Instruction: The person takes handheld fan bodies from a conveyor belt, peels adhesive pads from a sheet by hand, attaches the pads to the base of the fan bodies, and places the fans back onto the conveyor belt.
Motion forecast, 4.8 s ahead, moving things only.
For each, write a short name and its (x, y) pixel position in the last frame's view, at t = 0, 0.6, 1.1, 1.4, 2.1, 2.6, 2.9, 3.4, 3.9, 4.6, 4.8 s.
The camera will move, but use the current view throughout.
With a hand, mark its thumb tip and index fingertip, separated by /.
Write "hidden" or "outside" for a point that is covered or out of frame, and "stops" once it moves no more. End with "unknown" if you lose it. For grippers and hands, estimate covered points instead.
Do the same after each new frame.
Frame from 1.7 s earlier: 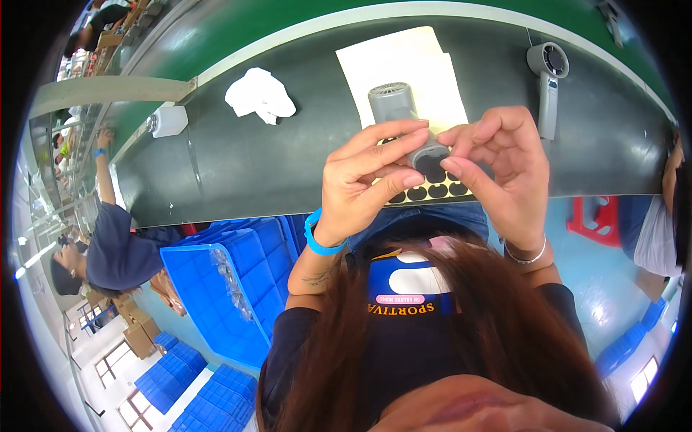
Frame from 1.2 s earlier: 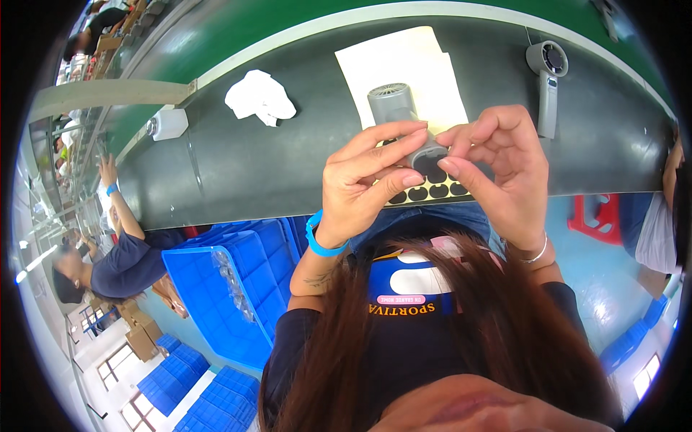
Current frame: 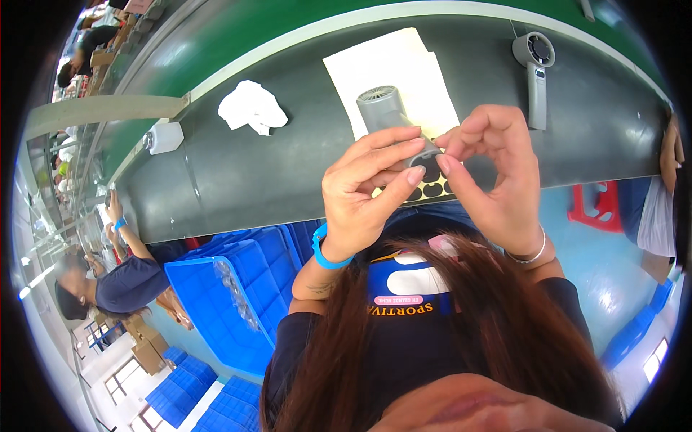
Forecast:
gray handheld fan body: (391, 122) (366, 120) (295, 30) outside outside stops
gray handheld fan body: (536, 73) (536, 73) (536, 73) (536, 73) (536, 73) (536, 73) (536, 73) (536, 73) (536, 73) (538, 65) (547, 55)
black adhesive pad: (427, 167) (420, 157) (362, 91) outside hidden hidden hidden hidden hidden hidden hidden
black adhesive pad: hidden hidden hidden hidden hidden hidden hidden (419, 136) (492, 111) (580, 90) (565, 76)
left hand: (417, 173)/(419, 140) (403, 165)/(409, 136) (367, 96)/(375, 67) outside (420, 64)/(418, 30) (422, 99)/(421, 55) unknown
right hand: (449, 158)/(466, 124) (446, 148)/(452, 119) (425, 121)/(420, 101) (449, 99)/(448, 83) (444, 122)/(439, 94) (456, 147)/(448, 136) (434, 139)/(430, 127) (419, 135)/(422, 128) (515, 113)/(527, 99) (545, 109)/(588, 102) (565, 85)/(621, 98)

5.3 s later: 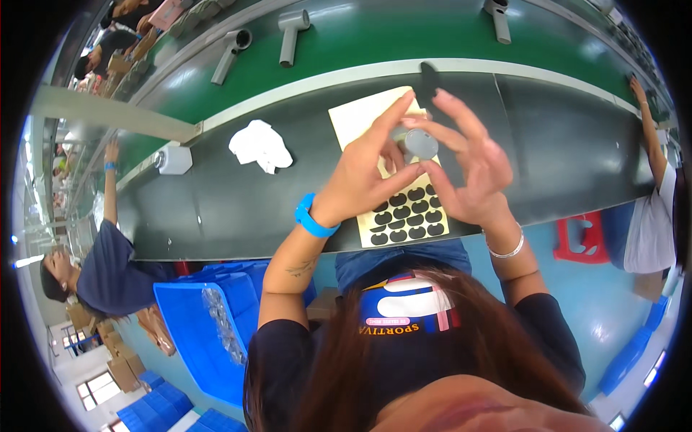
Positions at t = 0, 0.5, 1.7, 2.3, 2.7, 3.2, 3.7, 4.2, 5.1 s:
gray handheld fan body: (414, 145) (388, 155) (394, 160) (394, 159) (396, 158) (396, 159) (397, 160) (397, 159) (362, 133)
black adhesive pad: (429, 79) (432, 178) (421, 198) (420, 200) (422, 199) (420, 199) (421, 200) (425, 198) (383, 182)
left hand: (413, 167)/(404, 100) (407, 190)/(408, 155) (412, 216)/(419, 174) (412, 212)/(419, 174) (413, 209)/(422, 174) (411, 208)/(422, 178) (413, 204)/(423, 178) (417, 202)/(427, 176) (371, 168)/(379, 160)
right hand: (425, 160)/(476, 128) (447, 181)/(471, 137) (437, 196)/(458, 146) (436, 198)/(456, 150) (437, 197)/(457, 152) (436, 197)/(455, 154) (440, 198)/(456, 158) (445, 199)/(457, 158) (400, 174)/(375, 151)

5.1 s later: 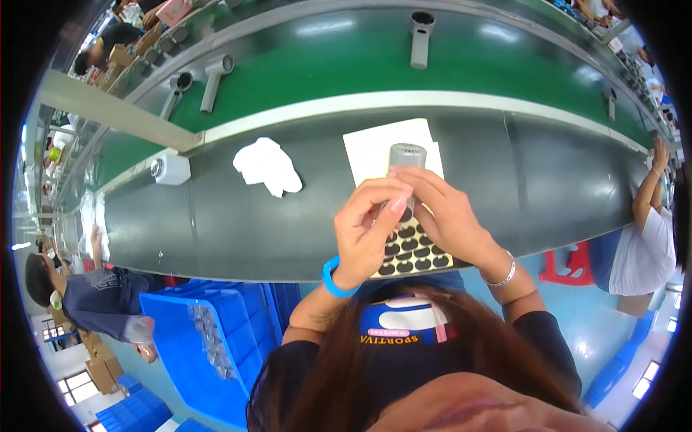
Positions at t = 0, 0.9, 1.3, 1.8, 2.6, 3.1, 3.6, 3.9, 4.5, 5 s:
gray handheld fan body: (407, 173) (407, 36) stops
black adhesive pad: hidden (391, 213) (394, 211) (434, 176) (456, 165) (435, 196) (434, 203) (445, 214) (420, 177) (477, 155)
left hand: (397, 200)/(405, 193) (383, 193)/(377, 168) (385, 192)/(380, 166) (380, 90)/(364, 71) (435, 185)/(440, 158) (424, 200)/(426, 188) (423, 210)/(423, 198) (428, 214)/(431, 205) (410, 202)/(413, 175) (383, 143)/(372, 113)
right hand: (418, 205)/(397, 182) (402, 208)/(405, 199) (407, 209)/(404, 203) (443, 178)/(444, 175) (456, 176)/(463, 168) (442, 201)/(446, 194) (443, 212)/(455, 187) (454, 213)/(488, 192) (444, 198)/(442, 183) (477, 161)/(479, 157)

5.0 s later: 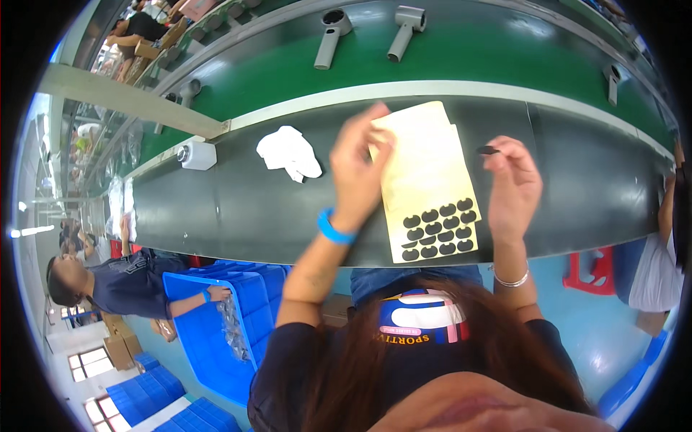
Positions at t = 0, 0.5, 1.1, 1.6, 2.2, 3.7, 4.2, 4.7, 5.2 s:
gray handheld fan body: (330, 38) (317, 34) (366, 68) (453, 182) (448, 199) (450, 210) stops
black adhesive pad: (488, 150) (460, 140) (477, 154) (501, 167) (476, 219) (463, 241) stops
left hand: (394, 138)/(384, 109) (310, 53)/(294, 59) (333, 73)/(320, 44) (414, 204)/(427, 180) (441, 236)/(450, 203) (450, 245)/(464, 218) stops
right hand: (488, 157)/(490, 152) (469, 147)/(471, 144) (487, 163)/(489, 159) (510, 176)/(511, 173) (490, 231)/(490, 229) (475, 241)/(480, 235) stops

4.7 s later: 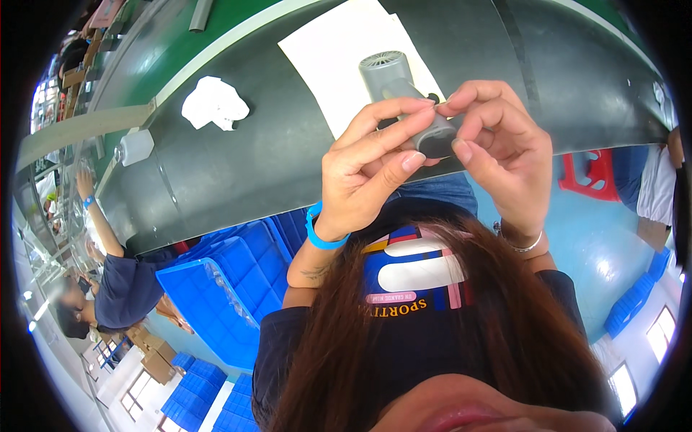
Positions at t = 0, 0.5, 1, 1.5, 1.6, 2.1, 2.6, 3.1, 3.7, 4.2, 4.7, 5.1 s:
gray handheld fan body: (398, 94) (404, 91) (411, 90) (412, 89) (403, 86) (237, 89) outside outside outside stops
gray handheld fan body: hidden hidden hidden hidden hidden hidden hidden hidden hidden outside outside (372, 82)
black adhesive pad: (429, 102) (429, 102) (429, 102) (429, 102) (429, 102) (429, 102) (429, 102) (429, 102) (430, 109) outside hidden (351, 4)
left hand: (418, 155)/(431, 115) (421, 153)/(431, 115) (425, 151)/(436, 118) (425, 152)/(438, 119) (417, 147)/(427, 113) (396, 132)/(373, 112) (336, 79)/(289, 26) (359, 113)/(345, 74) (383, 122)/(361, 79) (387, 117)/(363, 77) (386, 114)/(361, 74) (380, 98)/(344, 37)
right hand: (454, 144)/(458, 136) (455, 143)/(458, 136) (456, 142)/(463, 135) (460, 149)/(466, 135) (454, 140)/(463, 110) (384, 114)/(342, 86) outside (417, 58)/(415, 52) (444, 106)/(446, 103) outside unknown

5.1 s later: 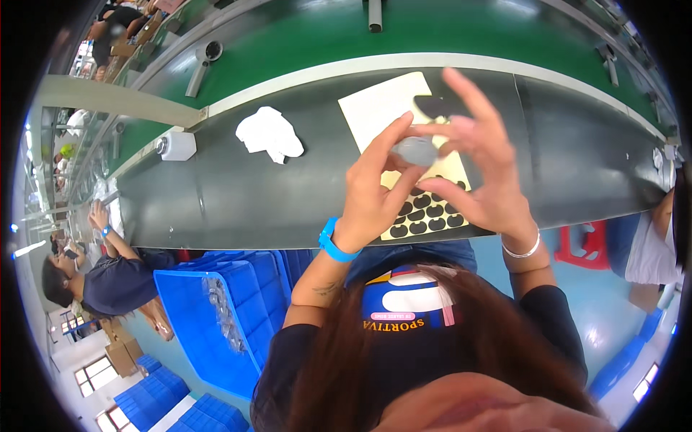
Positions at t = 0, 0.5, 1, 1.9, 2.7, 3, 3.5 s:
gray handheld fan body: (411, 152) (404, 152) (358, 191) (348, 174) (408, 163) (422, 167) (428, 165)
black adhesive pad: (431, 106) (483, 141) (501, 71) (478, 148) (440, 193) (439, 192) (440, 187)
left hand: (421, 169)/(407, 117) (405, 184)/(414, 152) (401, 189)/(410, 160) (411, 187)/(413, 152) (413, 197)/(422, 159) (418, 198)/(430, 162) (421, 195)/(435, 161)
right hand: (435, 167)/(453, 115) (492, 145)/(517, 122) (519, 80)/(536, 62) (489, 139)/(506, 128) (459, 189)/(478, 175) (459, 185)/(473, 171) (456, 184)/(473, 168)

